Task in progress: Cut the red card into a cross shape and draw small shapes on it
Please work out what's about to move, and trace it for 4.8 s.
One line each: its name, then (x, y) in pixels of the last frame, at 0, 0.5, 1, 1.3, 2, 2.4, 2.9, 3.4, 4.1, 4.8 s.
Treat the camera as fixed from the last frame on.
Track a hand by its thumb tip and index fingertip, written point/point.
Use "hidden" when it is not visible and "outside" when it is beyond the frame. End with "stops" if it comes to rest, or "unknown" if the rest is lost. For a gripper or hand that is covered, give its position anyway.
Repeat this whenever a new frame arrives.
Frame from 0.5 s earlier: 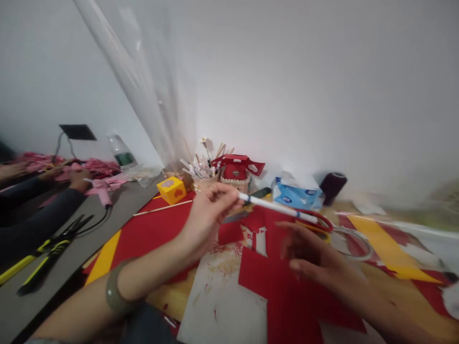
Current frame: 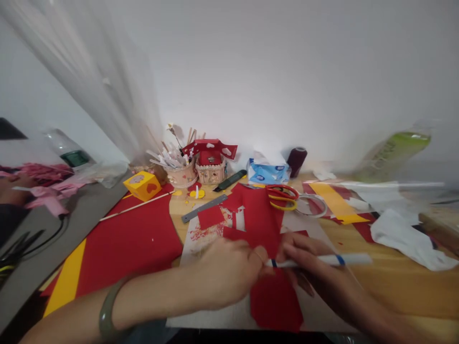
white marker with blue band: (321, 261) (314, 240) (308, 225) (283, 220) (291, 237) (291, 237) (289, 236) (290, 238) (290, 220) (288, 227)
white marker cap: (267, 263) (239, 288) hidden hidden hidden hidden hidden hidden hidden hidden
left hand: (267, 270)/(256, 267) (242, 285)/(234, 288) (267, 279)/(261, 270) (267, 265)/(263, 261) (266, 265)/(257, 266) (256, 257)/(259, 265) (255, 251)/(257, 260) stops

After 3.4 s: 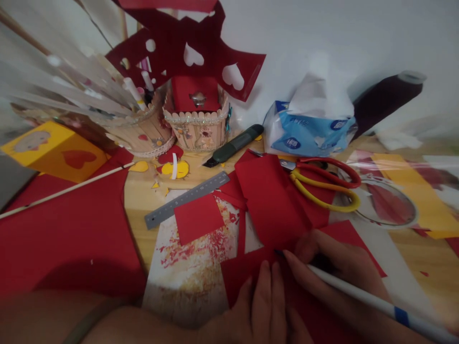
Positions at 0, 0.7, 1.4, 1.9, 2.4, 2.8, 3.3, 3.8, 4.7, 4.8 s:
white marker with blue band: (369, 299) (387, 269) (375, 283) (372, 284) (378, 283) (382, 287) (383, 291) (380, 290) (439, 249) outside
left hand: (289, 314)/(285, 310) (291, 314)/(288, 310) (291, 317)/(287, 308) (286, 313)/(284, 309) (279, 310)/(280, 309) (290, 312)/(288, 310) (285, 315)/(280, 304) (285, 316)/(281, 305) (292, 321)/(291, 311) (294, 326)/(291, 308)
right hand: (283, 249)/(305, 272) (302, 236)/(327, 262) (288, 244)/(313, 267) (286, 244)/(312, 268) (293, 243)/(319, 265) (298, 245)/(324, 268) (294, 249)/(323, 274) (293, 249)/(320, 273) (336, 218)/(365, 235) (352, 220)/(381, 238)

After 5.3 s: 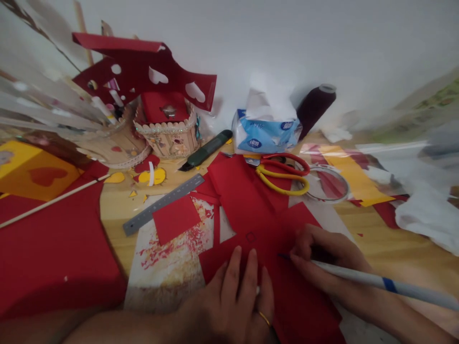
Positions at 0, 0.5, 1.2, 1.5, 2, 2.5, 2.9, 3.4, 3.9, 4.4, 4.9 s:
white marker with blue band: (366, 278) (363, 272) (367, 281) (366, 282) (364, 283) (369, 278) (362, 277) (367, 273) (372, 276) (371, 271) (377, 278)
white marker cap: (257, 290) (267, 304) (282, 327) stops
left hand: (260, 287)/(267, 273) (282, 332)/(277, 303) (270, 309)/(270, 291) (276, 311)/(272, 291) (276, 311)/(272, 291) (274, 308)/(271, 290) (277, 310)/(273, 291) (274, 308)/(271, 289) stops
right hand: (290, 251)/(313, 266) (291, 247)/(312, 262) (290, 249)/(319, 269) (290, 251)/(318, 270) (289, 253)/(315, 271) (294, 254)/(320, 272) (288, 248)/(312, 268) (296, 242)/(318, 262) (302, 248)/(328, 269) (301, 243)/(324, 265) (301, 249)/(326, 269)

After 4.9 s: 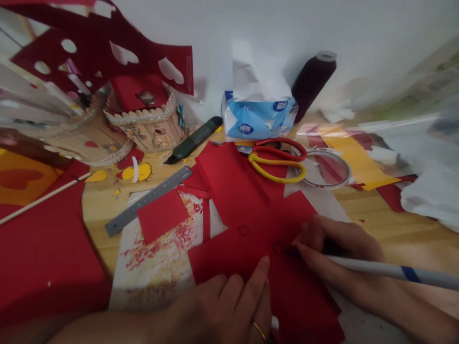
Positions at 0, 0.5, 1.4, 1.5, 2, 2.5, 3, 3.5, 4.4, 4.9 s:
white marker with blue band: (380, 269) (372, 271) (379, 229) (368, 224) (346, 234) (342, 235) (340, 235) (338, 237) (341, 229) (338, 229)
left hand: (265, 306)/(266, 284) (264, 304)/(266, 285) (265, 310)/(265, 286) (268, 310)/(264, 286) (267, 300)/(263, 282) (263, 297)/(263, 283) (261, 293)/(261, 282) (267, 304)/(262, 282) (260, 298)/(262, 283) (259, 296)/(262, 283)
right hand: (296, 240)/(324, 260) (293, 243)/(320, 264) (290, 208)/(319, 228) (282, 207)/(310, 225) (276, 214)/(301, 229) (274, 215)/(298, 229) (274, 212)/(298, 228) (271, 216)/(296, 230) (276, 211)/(298, 225) (275, 210)/(298, 226)

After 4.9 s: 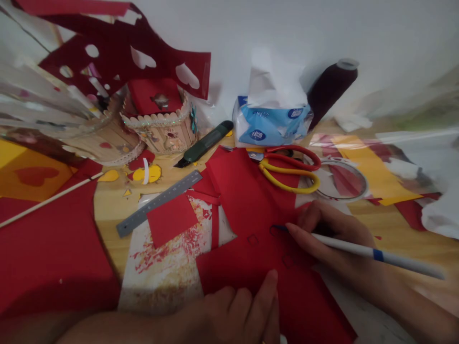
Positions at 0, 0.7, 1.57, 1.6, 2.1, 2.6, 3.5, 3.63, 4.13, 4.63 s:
white marker with blue band: (357, 249) (371, 257) (379, 270) (377, 271) (362, 294) (354, 292) (360, 284) (359, 283) (349, 280) (358, 287)
cross-shaped red card: (270, 250) (270, 250) (270, 250) (270, 250) (271, 239) stops
left hand: (268, 311)/(270, 296) (268, 315)/(271, 297) (267, 323)/(271, 300) (266, 326)/(270, 301) (265, 322)/(262, 299) (268, 330)/(265, 298) (264, 324)/(266, 301) (266, 327)/(265, 300) (269, 330)/(265, 301) (262, 326)/(264, 302)
right hand: (287, 222)/(311, 241) (293, 227)/(322, 246) (307, 244)/(325, 256) (305, 243)/(324, 257) (287, 257)/(317, 278) (282, 259)/(307, 275) (287, 253)/(321, 274) (285, 253)/(314, 271) (279, 255)/(303, 268) (286, 253)/(317, 273)

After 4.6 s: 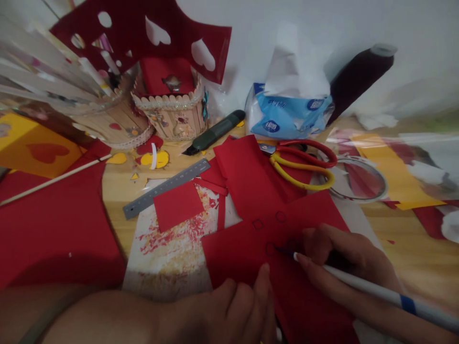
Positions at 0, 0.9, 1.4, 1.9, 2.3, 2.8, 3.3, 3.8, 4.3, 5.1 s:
white marker with blue band: (373, 289) (363, 285) (366, 286) (382, 255) (397, 226) (373, 247) (361, 253) (354, 256) (363, 252) (357, 251)
left hand: (265, 316)/(266, 294) (267, 316)/(267, 294) (267, 322)/(268, 295) (262, 314)/(265, 290) (267, 322)/(270, 290) (268, 327)/(274, 292) (267, 329)/(273, 292) (268, 333)/(273, 292) (269, 333)/(272, 293) (267, 327)/(271, 292)
right hand: (294, 248)/(326, 271) (286, 250)/(311, 266) (288, 257)/(319, 275) unknown

